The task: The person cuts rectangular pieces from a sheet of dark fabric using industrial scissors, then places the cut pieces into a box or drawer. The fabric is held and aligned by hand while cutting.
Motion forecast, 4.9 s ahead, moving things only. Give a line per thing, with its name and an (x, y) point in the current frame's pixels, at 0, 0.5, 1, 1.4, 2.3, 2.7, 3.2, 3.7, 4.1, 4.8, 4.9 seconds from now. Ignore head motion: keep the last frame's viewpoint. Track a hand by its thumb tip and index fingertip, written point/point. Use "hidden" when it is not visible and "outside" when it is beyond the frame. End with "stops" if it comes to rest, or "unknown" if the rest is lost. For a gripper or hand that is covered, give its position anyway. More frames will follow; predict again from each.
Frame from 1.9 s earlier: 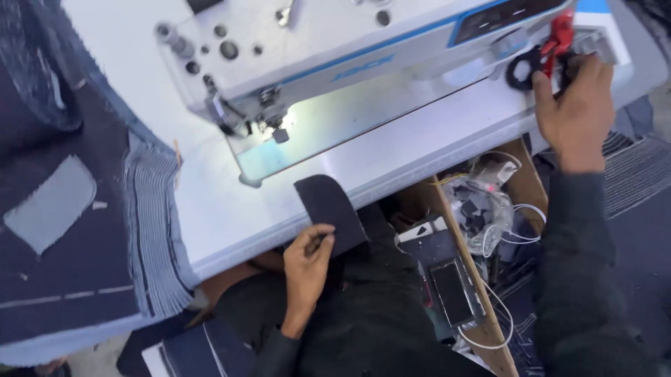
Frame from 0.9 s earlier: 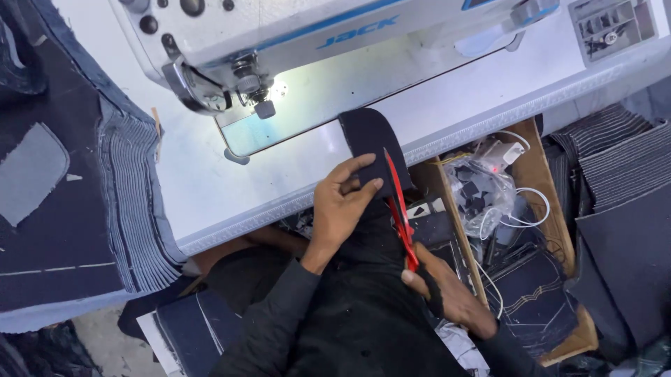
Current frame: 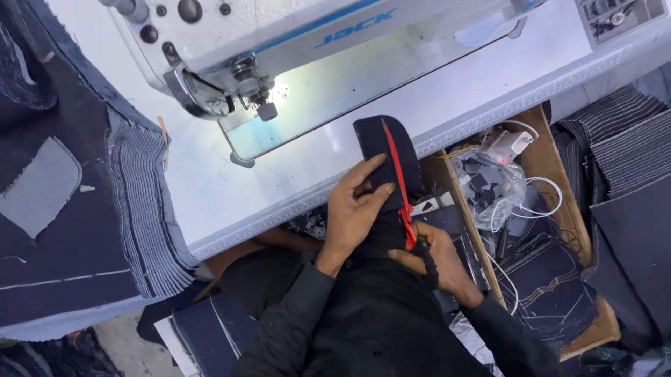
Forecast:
red scissors with black wrapped handles: (405, 207) (398, 181) (395, 132) (451, 189) (467, 146) (473, 148) (474, 144) (467, 153) (465, 149) stops
dark denim piece with curved end: (389, 161) (391, 146) (403, 94) (464, 116) stops
straight dark denim strip: hidden hidden hidden (400, 105) (439, 90) (429, 86) (443, 86) (426, 83) (431, 86) (422, 75) (429, 78)
left hand: (391, 189)/(384, 158) (384, 160)/(377, 125) (380, 120)/(375, 80) (404, 108)/(396, 85) (433, 102)/(434, 102) (440, 98)/(433, 90) (442, 92)/(438, 101) (428, 85)/(419, 72) (424, 89)/(422, 86) (423, 72)/(423, 62) (429, 75)/(426, 63)
right hand: (393, 258)/(403, 247) (383, 229)/(397, 222) (379, 184)/(388, 182) (454, 218)/(446, 230) (457, 198)/(469, 197) (470, 191)/(477, 204) (463, 185)/(465, 181) (460, 190)/(466, 199) (460, 185)/(459, 185) stops

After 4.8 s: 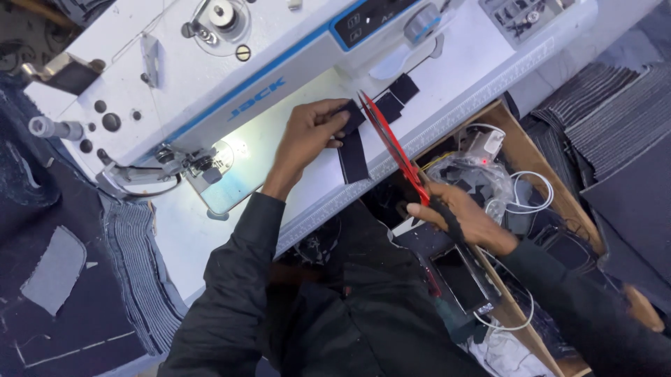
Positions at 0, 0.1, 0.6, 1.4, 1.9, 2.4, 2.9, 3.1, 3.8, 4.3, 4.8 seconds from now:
red scissors with black wrapped handles: (410, 172) (407, 171) (400, 174) (420, 185) (499, 34) (473, 30) stops
dark denim piece with curved end: (351, 155) (351, 155) (351, 155) (351, 155) (351, 155) (351, 155) (351, 155) (351, 155) (316, 216) (285, 224) (275, 254)
bunch of small dark denim squares: (395, 98) (395, 98) (395, 98) (395, 98) (395, 98) (393, 120) (467, 183) (464, 194) hidden hidden hidden
left hand: (349, 115)/(352, 105) (354, 116)/(354, 105) (351, 120)/(355, 127) (322, 200)/(321, 215) (290, 297)/(294, 291) (289, 294)/(295, 288) (294, 292)/(299, 283) (309, 254)/(312, 245) (331, 220)/(345, 206) (343, 204)/(360, 202) (322, 246)/(330, 241)
right hand: (412, 209)/(414, 203) (407, 207)/(415, 205) (400, 207)/(414, 210) (415, 233)/(435, 232) (482, 81)/(512, 59) (380, 129)/(383, 110) (460, 187)/(465, 174) (459, 198)/(462, 185) (364, 221)/(356, 218) (354, 223)/(351, 212) (339, 248)/(338, 245)

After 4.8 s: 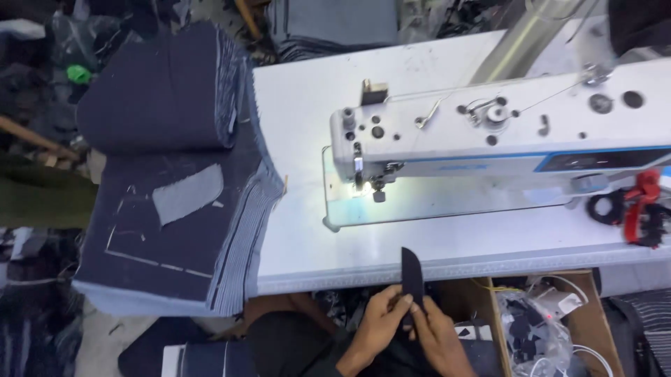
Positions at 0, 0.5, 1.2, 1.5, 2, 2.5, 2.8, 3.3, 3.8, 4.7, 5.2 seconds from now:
red scissors with black wrapped handles: (642, 194) (646, 202) (467, 324) (445, 343) (449, 337) (455, 333) (459, 342) (454, 335) (462, 337) (447, 332) (446, 335)
dark denim piece with curved end: (412, 281) (402, 282) (409, 265) (408, 263) (408, 264) (412, 269) (415, 281) (420, 299) (402, 292) (411, 287) (415, 275)
left hand: (410, 298)/(417, 298) (394, 297)/(392, 294) (415, 295)/(414, 275) (417, 297)/(414, 273) (420, 299)/(416, 273) (420, 301)/(416, 276) (421, 298)/(419, 273) (421, 301)/(416, 276) (408, 300)/(409, 299) (415, 277)/(419, 278) (418, 275)/(414, 254)
right hand: (412, 309)/(408, 306) (626, 226)/(647, 227) (461, 364)/(460, 376) outside outside (429, 376)/outside outside/(447, 376) (427, 370)/outside (424, 370)/(455, 363) outside outside/(451, 376)

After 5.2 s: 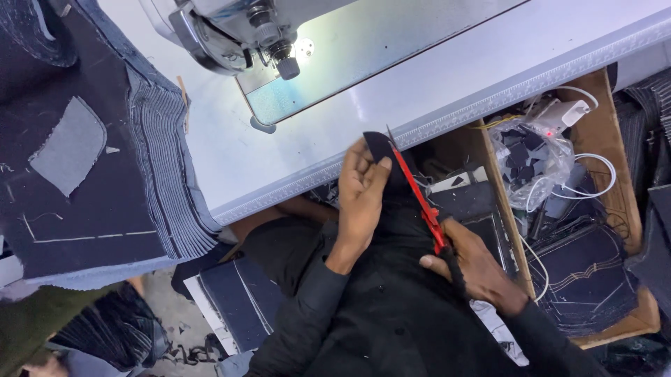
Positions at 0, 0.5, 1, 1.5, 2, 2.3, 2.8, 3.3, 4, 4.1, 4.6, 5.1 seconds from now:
red scissors with black wrapped handles: (430, 217) (424, 203) (422, 203) (419, 204) (416, 194) (433, 210) (426, 195) (469, 186) (452, 196) (446, 188) (468, 161) (477, 143)
dark denim piece with curved end: (384, 160) (380, 154) (372, 145) (378, 159) (386, 166) (377, 169) (367, 175) (341, 161) (361, 122) (377, 116) (424, 88) (428, 77)
left hand: (386, 160)/(377, 135) (387, 168)/(381, 143) (381, 164)/(374, 140) (392, 176)/(383, 150) (394, 181)/(385, 152) (387, 181)/(383, 154) (375, 187)/(391, 169) (347, 167)/(346, 138) (373, 115)/(369, 79) (389, 112)/(381, 86) (423, 95)/(427, 86) (431, 77)/(435, 71)
right hand: (424, 259)/(445, 244) (409, 248)/(436, 225) (407, 249)/(436, 224) (407, 247)/(429, 237) (405, 233)/(421, 230) (434, 249)/(429, 228) (424, 234)/(436, 230) (470, 200)/(486, 224) (458, 231)/(457, 229) (448, 225)/(450, 223) (461, 200)/(469, 206) (458, 193)/(477, 198)

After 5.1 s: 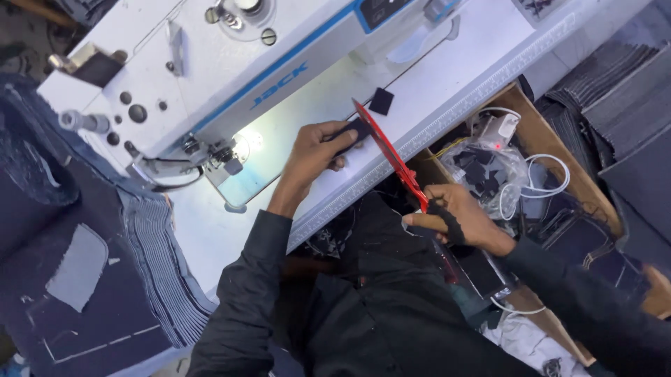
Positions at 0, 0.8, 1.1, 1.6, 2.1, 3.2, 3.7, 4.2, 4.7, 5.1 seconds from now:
red scissors with black wrapped handles: (407, 176) (398, 182) (397, 175) (400, 176) (393, 182) (505, 54) (495, 18) stops
bunch of small dark denim squares: (382, 102) (382, 102) (382, 102) (382, 102) (382, 102) (382, 102) (363, 131) (389, 114) (489, 161) hidden
left hand: (353, 134)/(358, 128) (350, 137)/(355, 142) (347, 133)/(355, 139) (336, 131)/(343, 133) (342, 133)/(348, 138) (296, 287)/(287, 279) unknown
right hand: (410, 221)/(429, 221) (401, 213)/(418, 220) (398, 213)/(422, 220) (401, 212)/(416, 221) (387, 221)/(410, 215) (481, 98)/(496, 109) (357, 146)/(365, 116) (380, 121)/(379, 112) (488, 158)/(494, 144) (508, 190)/(515, 180)

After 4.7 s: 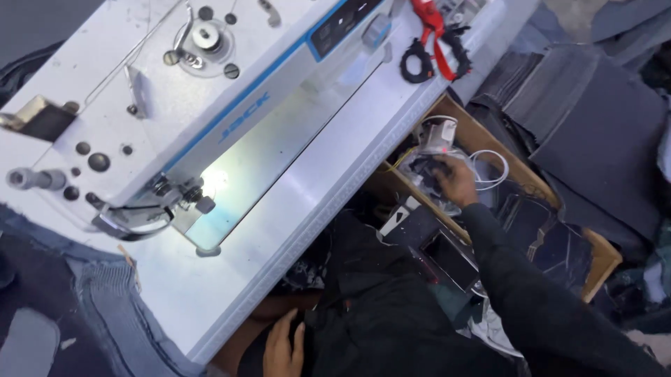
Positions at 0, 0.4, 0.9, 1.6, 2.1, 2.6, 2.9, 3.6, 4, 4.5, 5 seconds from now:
gray-blue denim pocket pieces: (28, 343) (28, 343) (6, 369) (284, 277) (340, 255) (305, 280) (297, 314) (275, 331) (276, 335) (281, 337) (282, 352)
left hand: (299, 325)/(294, 311) (252, 341)/(246, 329) outside/(16, 363) (312, 324)/(285, 291) (282, 319)/(254, 287) (257, 329)/(247, 297) (274, 311)/(292, 267) (316, 325)/(309, 288) (314, 335)/(308, 290) (321, 337)/(313, 286) (255, 323)/(310, 282)
right hand: (439, 167)/(442, 154) (459, 193)/(464, 183) (413, 198)/(411, 189) (293, 287)/(283, 274) (333, 246)/(331, 236) (306, 274)/(300, 254) (309, 292)/(301, 280) (289, 320)/(262, 313) (289, 318)/(275, 312) (293, 322)/(279, 315) (291, 321)/(268, 319)

